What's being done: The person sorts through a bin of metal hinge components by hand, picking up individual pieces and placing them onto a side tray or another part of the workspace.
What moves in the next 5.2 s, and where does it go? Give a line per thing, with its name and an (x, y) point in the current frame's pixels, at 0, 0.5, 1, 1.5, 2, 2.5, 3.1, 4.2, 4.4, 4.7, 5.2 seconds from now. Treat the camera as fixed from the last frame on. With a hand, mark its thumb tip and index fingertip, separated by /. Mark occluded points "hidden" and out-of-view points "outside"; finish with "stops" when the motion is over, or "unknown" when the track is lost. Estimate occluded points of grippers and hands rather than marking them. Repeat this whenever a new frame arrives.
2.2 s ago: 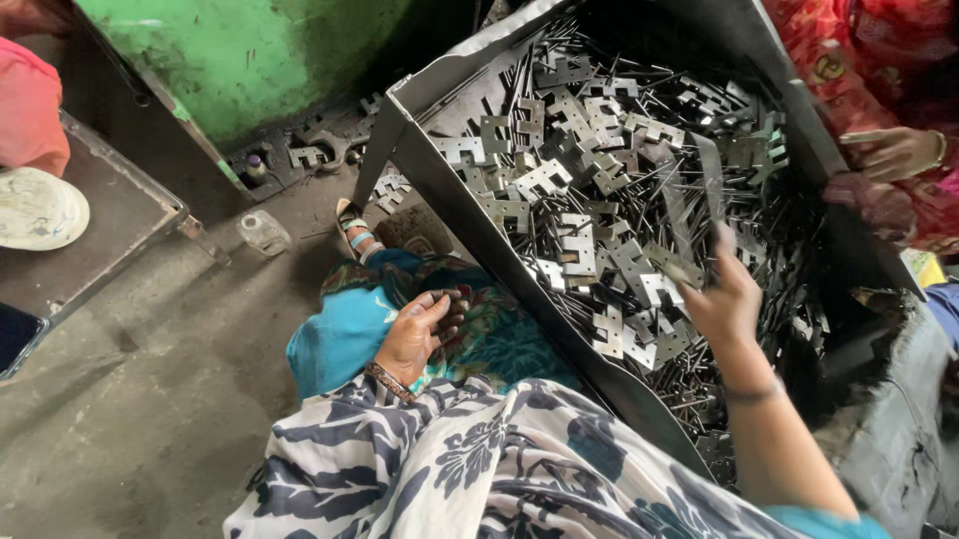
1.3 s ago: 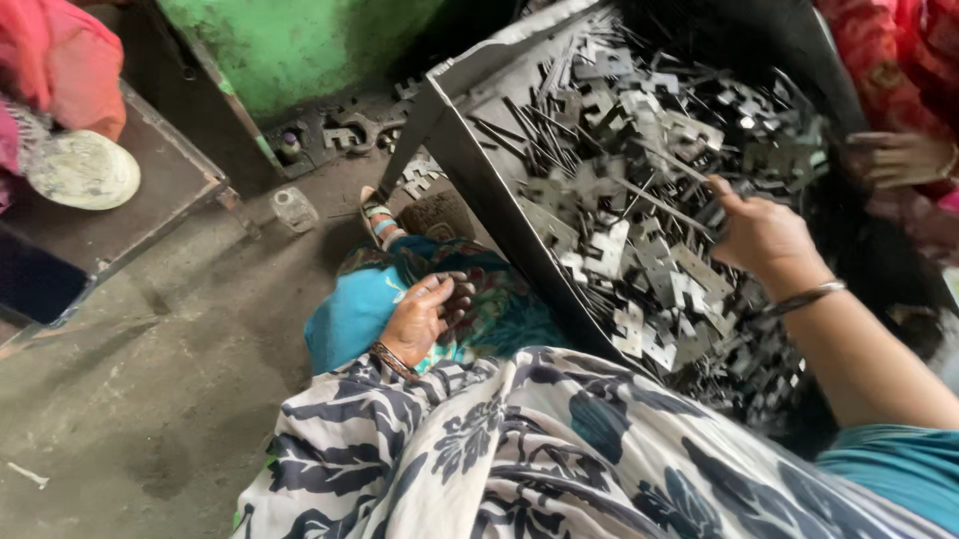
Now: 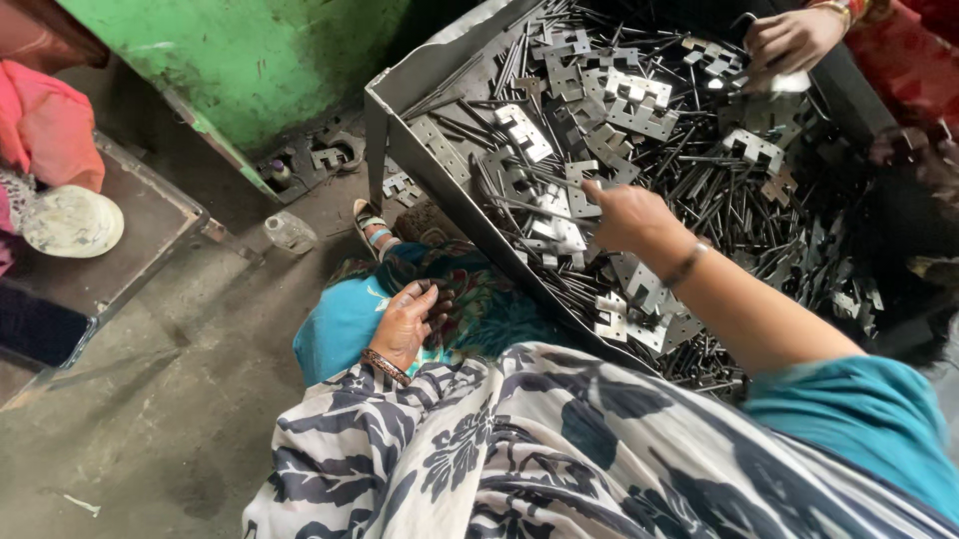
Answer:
U-shaped metal tongs: (536, 195) (675, 276) (705, 281) (592, 199) (603, 171) stops
notched steel hinge leaf: (439, 147) (439, 147) (439, 147) (439, 147) (439, 147) (438, 174) (633, 247) (617, 229) (617, 229) (617, 229) (625, 236)
left hand: (433, 289)/(441, 285) (435, 284)/(444, 277) (429, 274)/(438, 264) (436, 278)/(440, 277) (463, 315)/(467, 293) (470, 310)/(475, 292) (452, 283)/(459, 275) (435, 239)/(441, 230) (487, 223)/(491, 212) (541, 222)/(543, 206) (631, 262)/(659, 229)
right hand: (603, 230)/(582, 178) (714, 352)/(717, 288) (708, 348)/(739, 309) (603, 271)/(630, 209) (461, 186)/(477, 148) (461, 186)/(464, 157) (622, 297)/(640, 263) (708, 355)/(712, 368) (709, 359)/(712, 367) (699, 375)/(749, 356) (692, 376)/(727, 361)

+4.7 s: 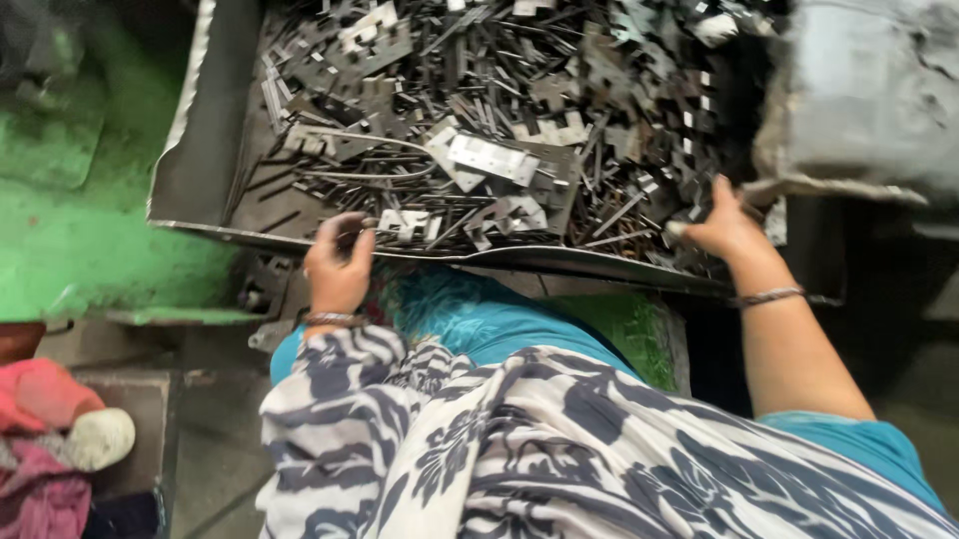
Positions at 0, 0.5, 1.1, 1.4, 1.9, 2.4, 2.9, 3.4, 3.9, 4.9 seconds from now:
notched steel hinge leaf: (491, 157) (506, 160) (514, 164) (487, 200) (416, 174) (479, 169) (525, 204) (915, 21) (878, 78) hidden
notched steel hinge leaf: hidden hidden (674, 187) (651, 198) (627, 190) (635, 192) (545, 230) (928, 19) (898, 73) hidden
notched steel hinge leaf: hidden hidden hidden (515, 173) (515, 173) (515, 173) (515, 173) (515, 173) (502, 155) (558, 171)
left hand: (371, 231)/(364, 216) (499, 193)/(498, 146) (496, 163)/(503, 161) (450, 181)/(468, 189) (434, 196)/(432, 161) (473, 180)/(480, 174) (518, 190)/(553, 197) (517, 158)/(475, 146) (522, 167)/(467, 138) (549, 158)/(549, 156)
right hand: (672, 233)/(717, 177) (679, 233)/(710, 192) (667, 189)/(672, 174) (663, 190)/(657, 185) (636, 202)/(644, 173) (644, 202)/(642, 173) (554, 240)/(536, 190) (930, 58)/(931, 3) (678, 239)/(666, 215) (677, 195)/(683, 157)

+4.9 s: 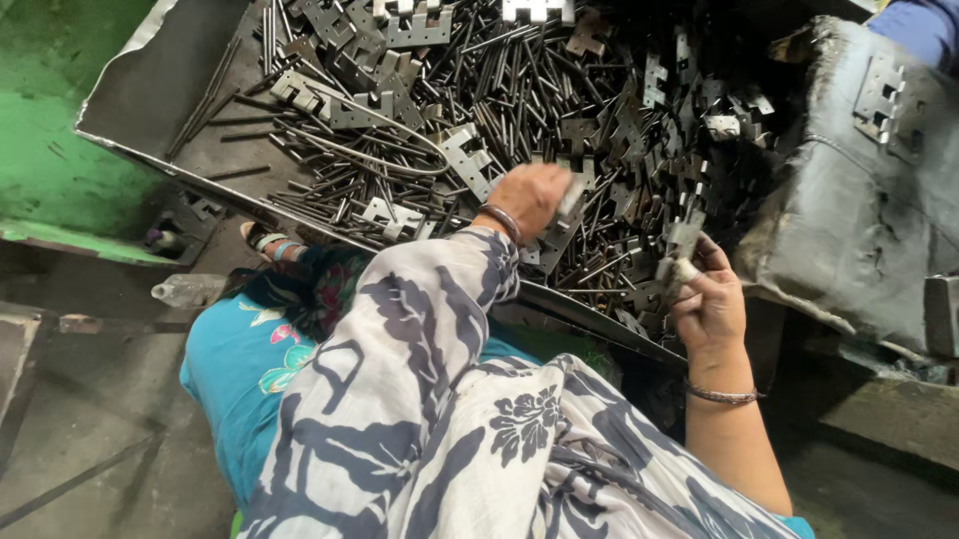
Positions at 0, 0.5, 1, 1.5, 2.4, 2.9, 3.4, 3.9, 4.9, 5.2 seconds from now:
notched steel hinge leaf: (566, 202) (559, 259) (561, 231) hidden hidden hidden hidden hidden hidden hidden
notched steel hinge leaf: (682, 243) (597, 245) (571, 247) hidden hidden hidden hidden hidden hidden hidden
notched steel hinge leaf: (472, 160) (472, 160) (472, 160) (489, 134) (483, 176) (452, 152) (526, 230) (869, 175) (898, 234) hidden
notched steel hinge leaf: hidden hidden hidden hidden (683, 218) (636, 218) (559, 226) (897, 176) (909, 240) hidden
notched steel hinge leaf: hidden hidden hidden hidden hidden hidden hidden (544, 224) (466, 171) (506, 184)
notched steel hinge leaf: hidden hidden hidden hidden hidden hidden hidden hidden (702, 219) (639, 230)
left hand: (560, 185)/(559, 183) (558, 226)/(577, 220) (541, 208)/(584, 224) (496, 168)/(514, 159) (470, 174)/(472, 170) (470, 168)/(464, 159) (507, 191)/(540, 198) (530, 236)/(526, 215) (483, 174)/(460, 163) (484, 187)/(484, 180)
right hand: (681, 261)/(692, 225) (628, 261)/(614, 233) (581, 281)/(578, 230) outside (698, 233)/(702, 212) (641, 242)/(641, 215) (573, 260)/(578, 202) (862, 201)/(884, 174) (700, 228)/(708, 219) (670, 234)/(675, 228)

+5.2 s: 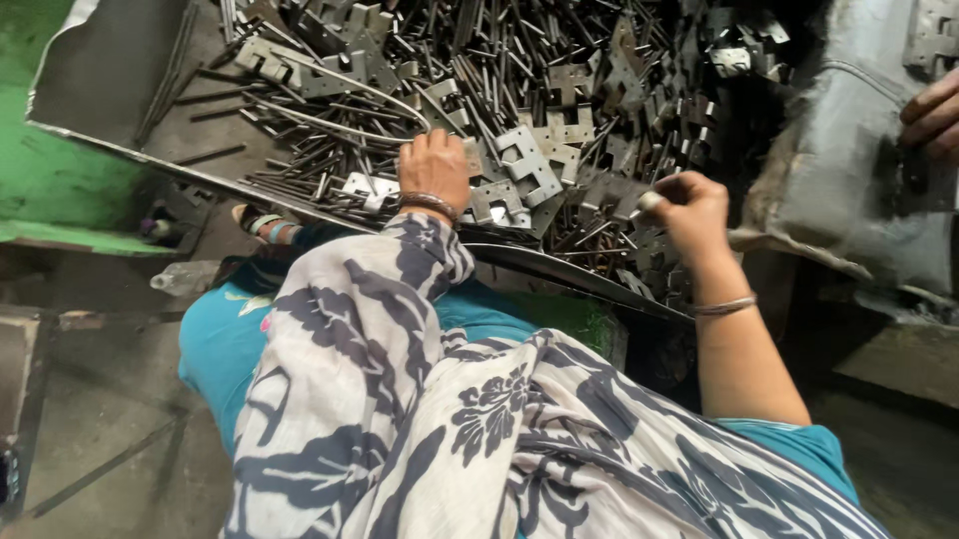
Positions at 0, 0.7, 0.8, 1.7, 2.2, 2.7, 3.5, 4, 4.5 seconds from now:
notched steel hinge leaf: (468, 157) (497, 207) (517, 204) (885, 146) stops
notched steel hinge leaf: (614, 195) (517, 237) (532, 245) (904, 147) stops
notched steel hinge leaf: hidden hidden hidden (497, 186) (414, 113) (470, 162) (598, 172) outside (913, 139)
notched steel hinge leaf: hidden (601, 208) (601, 208) (604, 199) (644, 204) (653, 192) (619, 168) outside (927, 143)
notched steel hinge leaf: (529, 165) (529, 165) (529, 165) (529, 165) (529, 165) (529, 165) (529, 165) (547, 147) (381, 100)
left hand: (449, 159)/(448, 151) (472, 176)/(515, 187) (518, 190)/(532, 193) (488, 203)/(468, 185) (427, 134)/(443, 110) (461, 150)/(468, 142) (555, 185)/(548, 167) (523, 177)/(535, 173) (387, 119)/(374, 60)
right hand: (647, 195)/(652, 188) (533, 252)/(540, 229) (539, 253)/(535, 221) (613, 212)/(611, 172) (650, 216)/(647, 196) (650, 201)/(655, 179) (620, 195)/(623, 155) (928, 166)/outside (655, 213)/(636, 182)

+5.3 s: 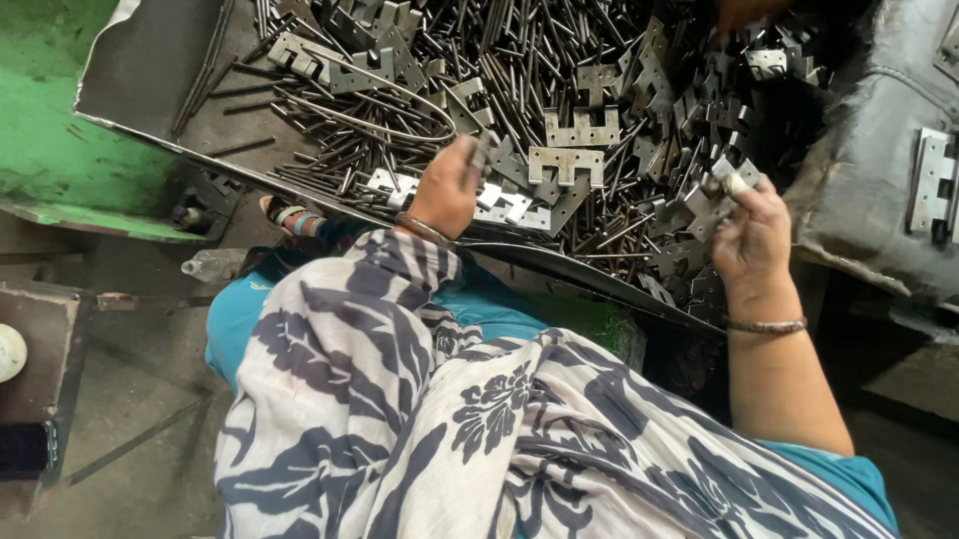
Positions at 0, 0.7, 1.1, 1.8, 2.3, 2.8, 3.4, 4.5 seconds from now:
notched steel hinge leaf: (477, 157) (590, 172) (694, 132) outside outside outside outside hidden
notched steel hinge leaf: (722, 187) (614, 167) (722, 131) outside outside outside outside hidden
notched steel hinge leaf: hidden hidden hidden (502, 149) (473, 144) (425, 134) (432, 120) (531, 223)
notched steel hinge leaf: hidden hidden hidden hidden hidden (705, 173) (737, 151) (553, 240)
left hand: (475, 162)/(485, 154) (561, 189)/(545, 166) (516, 164)/(482, 131) (483, 146)/(482, 150) (466, 164)/(467, 119) (441, 157)/(439, 133) (447, 122)/(448, 117) (513, 192)/(550, 190)
right hand: (716, 179)/(725, 164) (621, 214)/(618, 170) (704, 187)/(707, 145) outside (676, 169)/(678, 140) (698, 179)/(705, 163) (725, 156)/(732, 145) (575, 252)/(567, 216)

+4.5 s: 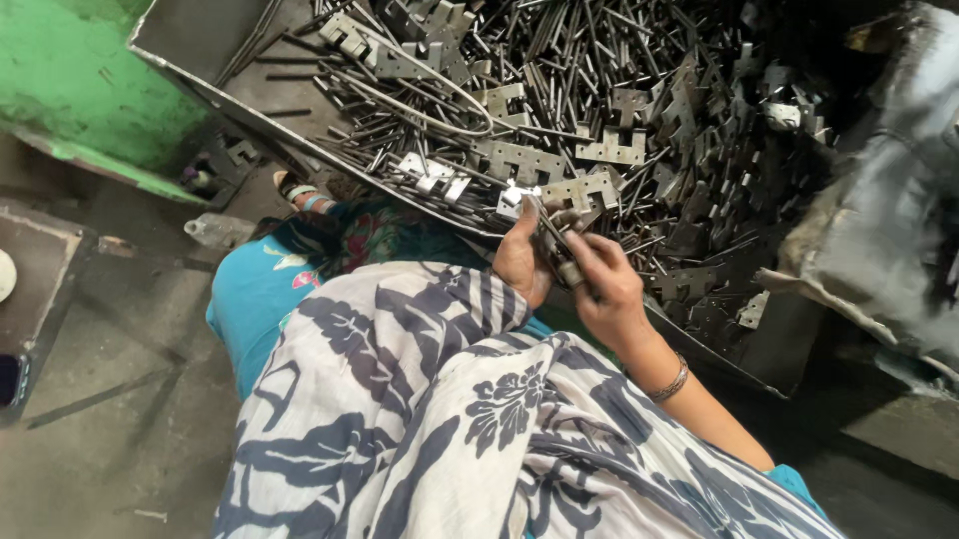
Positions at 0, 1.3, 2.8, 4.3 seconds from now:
notched steel hinge leaf: (545, 232) (932, 196) stops
notched steel hinge leaf: (563, 252) (944, 203) stops
notched steel hinge leaf: hidden (523, 176) (472, 170) (698, 182)
notched steel hinge leaf: hidden hidden (658, 229) (721, 185)
left hand: (528, 201)/(563, 204) (503, 177)/(503, 151) (465, 184)/(456, 173) (486, 165)/(464, 123)
right hand: (582, 267)/(580, 230) (741, 190)/(761, 163) (683, 233)/(691, 209) (724, 214)/(738, 177)

